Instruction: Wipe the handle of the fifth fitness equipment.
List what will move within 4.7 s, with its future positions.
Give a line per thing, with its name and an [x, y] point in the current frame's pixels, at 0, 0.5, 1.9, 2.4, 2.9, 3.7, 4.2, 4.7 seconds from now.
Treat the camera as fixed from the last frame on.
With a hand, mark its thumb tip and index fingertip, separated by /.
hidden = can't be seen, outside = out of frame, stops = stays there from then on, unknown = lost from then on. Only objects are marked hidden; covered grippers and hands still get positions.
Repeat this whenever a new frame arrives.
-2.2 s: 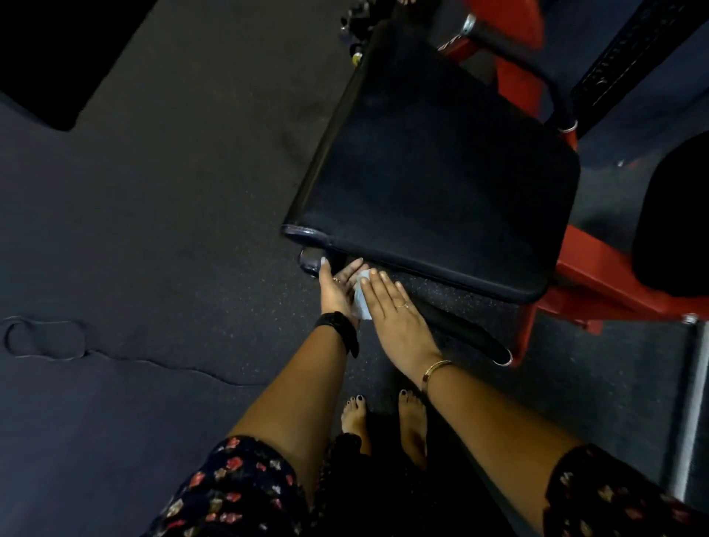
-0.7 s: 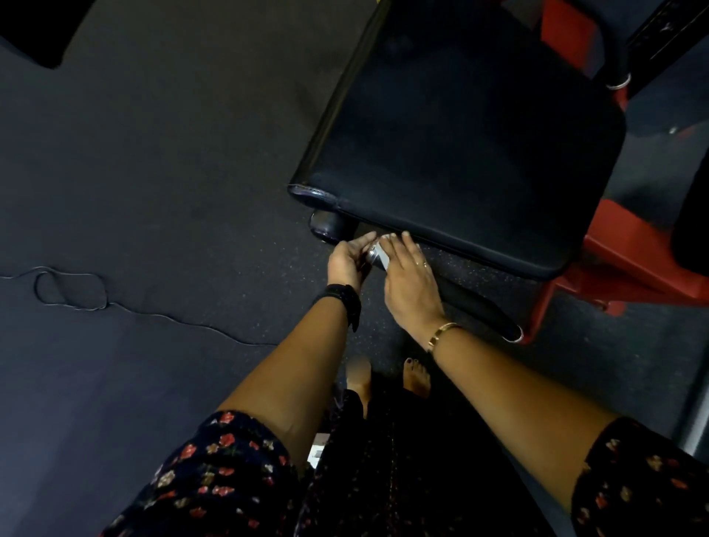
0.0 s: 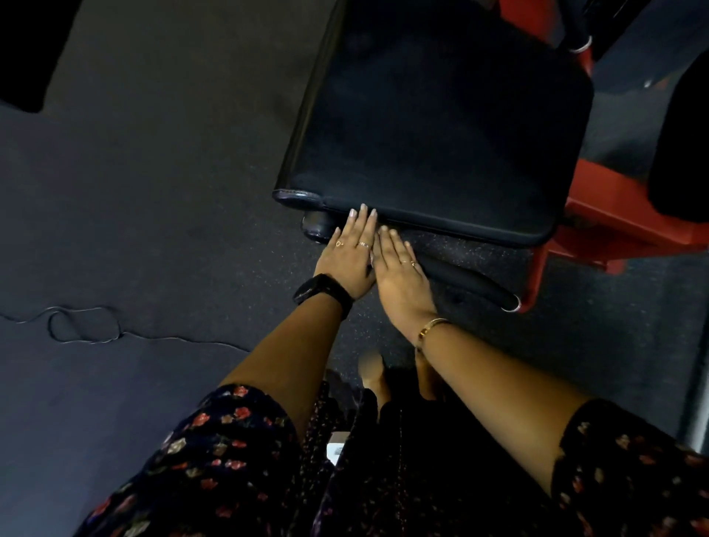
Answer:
left hand: [375, 253]/[370, 209] [372, 261]/[369, 209] [420, 275]/[429, 221] [440, 288]/[442, 229] [453, 295]/[461, 239] [467, 300]/[485, 252] [462, 304]/[482, 254] [461, 305]/[477, 256]
right hand: [388, 265]/[379, 225] [394, 263]/[394, 223] [454, 276]/[458, 243] [456, 288]/[464, 250] [481, 312]/[483, 271] [490, 303]/[501, 271] [494, 311]/[510, 273] [498, 325]/[509, 289]

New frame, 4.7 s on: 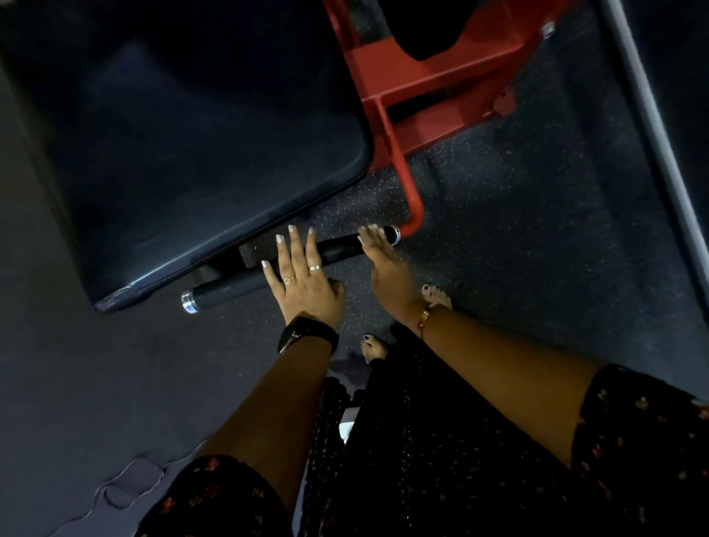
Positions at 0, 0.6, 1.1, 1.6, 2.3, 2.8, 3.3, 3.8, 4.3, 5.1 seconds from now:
small white wipe: [368, 235] [364, 238] [326, 235] [238, 265] hidden hidden [270, 270] [284, 259] [274, 260] [256, 261]
left hand: [331, 279]/[302, 229] [329, 281]/[298, 230] [266, 300]/[226, 255] [180, 302]/[185, 275] [165, 305]/[185, 275] [205, 333]/[185, 278] [214, 329]/[176, 285] [246, 316]/[191, 281] [255, 311]/[193, 283] [264, 304]/[201, 270]
right hand: [384, 267]/[367, 229] [385, 260]/[367, 226] [358, 275]/[321, 238] [251, 304]/[223, 265] [232, 317]/[193, 290] unknown

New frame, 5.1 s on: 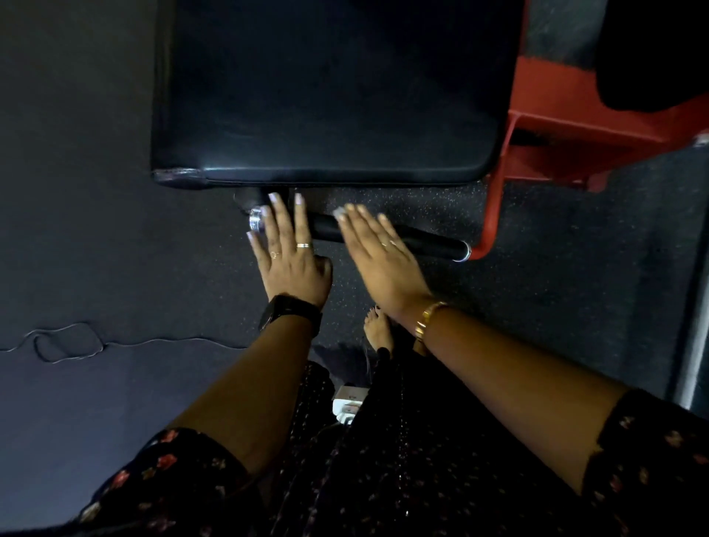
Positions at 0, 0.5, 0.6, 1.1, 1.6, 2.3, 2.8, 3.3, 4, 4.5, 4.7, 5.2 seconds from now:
small white wipe: [342, 214] [387, 226] [395, 228] [420, 228] [434, 231] [447, 232] [444, 233] [441, 234] [342, 216] [262, 202] [249, 222] [247, 214]
left hand: [319, 256]/[288, 195] [365, 244]/[360, 186] [366, 250]/[363, 187] [373, 256]/[369, 193] [386, 261]/[398, 197] [426, 257]/[427, 196] [440, 250]/[468, 206] [364, 242]/[357, 183] [255, 210]/[236, 179] [216, 227]/[260, 209] [215, 218]/[260, 203] [212, 219]/[268, 206]
right hand: [379, 251]/[346, 209] [391, 253]/[378, 212] [423, 263]/[408, 220] [437, 279]/[428, 223] [439, 275]/[445, 225] [454, 269]/[455, 224] [438, 262]/[447, 229] [458, 250]/[442, 230] [316, 197]/[310, 183] [262, 195]/[249, 182] [243, 220]/[227, 204] [252, 224]/[246, 220]

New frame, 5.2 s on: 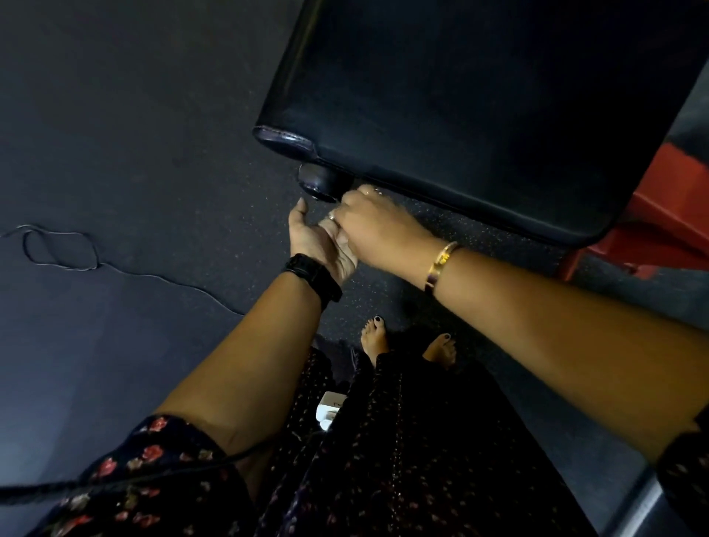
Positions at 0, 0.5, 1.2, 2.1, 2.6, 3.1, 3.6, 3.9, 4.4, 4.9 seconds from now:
small white wipe: [349, 208] [351, 199] [381, 232] [412, 259] [428, 274] [414, 263] [433, 273] [448, 283] [444, 272] [434, 270]
left hand: [305, 198]/[362, 203] [304, 205]/[362, 205] [353, 243]/[371, 174] unknown
right hand: [351, 221]/[341, 212] [365, 238]/[353, 192] [425, 251]/[384, 224] unknown

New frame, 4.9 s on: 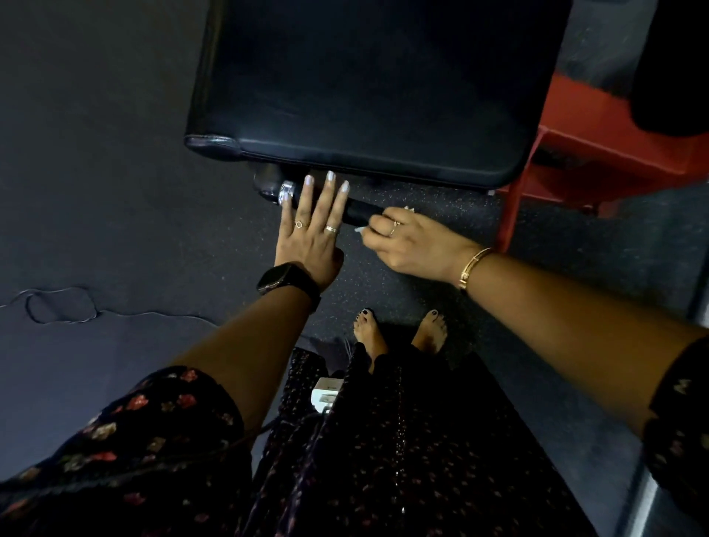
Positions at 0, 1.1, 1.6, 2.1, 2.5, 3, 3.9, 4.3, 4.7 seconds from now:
small white wipe: [366, 229] [450, 236] [457, 241] [467, 247] [451, 249] [464, 244] [474, 242] [479, 242] [460, 238]
left hand: [331, 244]/[342, 182] [385, 238]/[422, 187] [390, 235]/[415, 182] [422, 245]/[476, 227] [418, 241]/[469, 224] [418, 248]/[467, 220] [425, 253]/[472, 220] [423, 254]/[471, 222] [415, 251]/[457, 219]
right hand: [386, 238]/[374, 233] [447, 250]/[449, 231] [458, 262]/[476, 239] [468, 252]/[463, 248] [455, 257]/[454, 248] [454, 243]/[447, 239] [477, 251]/[477, 246] [490, 243]/[487, 242] [454, 234]/[449, 240]

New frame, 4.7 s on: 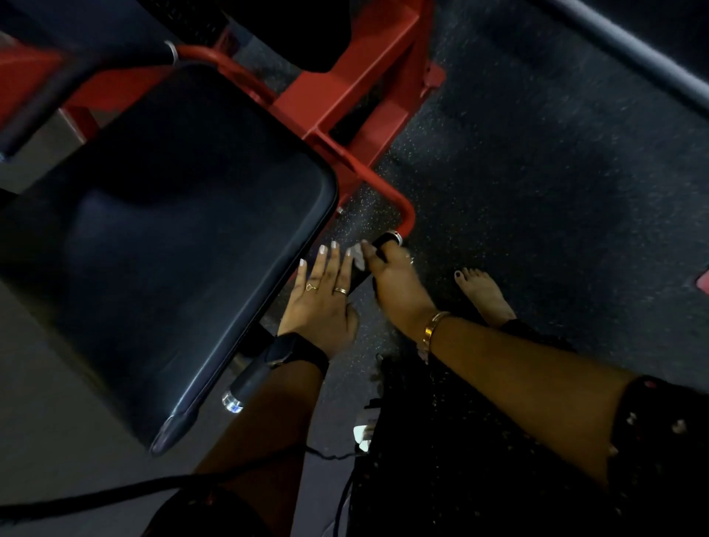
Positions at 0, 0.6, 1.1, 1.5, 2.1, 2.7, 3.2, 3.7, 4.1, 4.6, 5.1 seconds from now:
small white wipe: [359, 257] [373, 238] [359, 248] hidden hidden [263, 348] [248, 383] [233, 419] [155, 421] outside outside
left hand: [349, 306]/[340, 253] [354, 304]/[338, 247] [353, 303]/[330, 245] [284, 299]/[242, 277] [256, 344]/[224, 331] [219, 410]/[217, 386] [206, 426]/[222, 384] [184, 432]/[213, 392] [126, 437]/[137, 417] outside outside
right hand: [351, 263]/[358, 266] [373, 238]/[378, 233] [375, 253]/[360, 248] [292, 299]/[299, 303] [324, 339]/[301, 304] [290, 351]/[262, 340] [269, 399]/[223, 397] [259, 406]/[245, 425] [141, 427]/[145, 427] outside outside

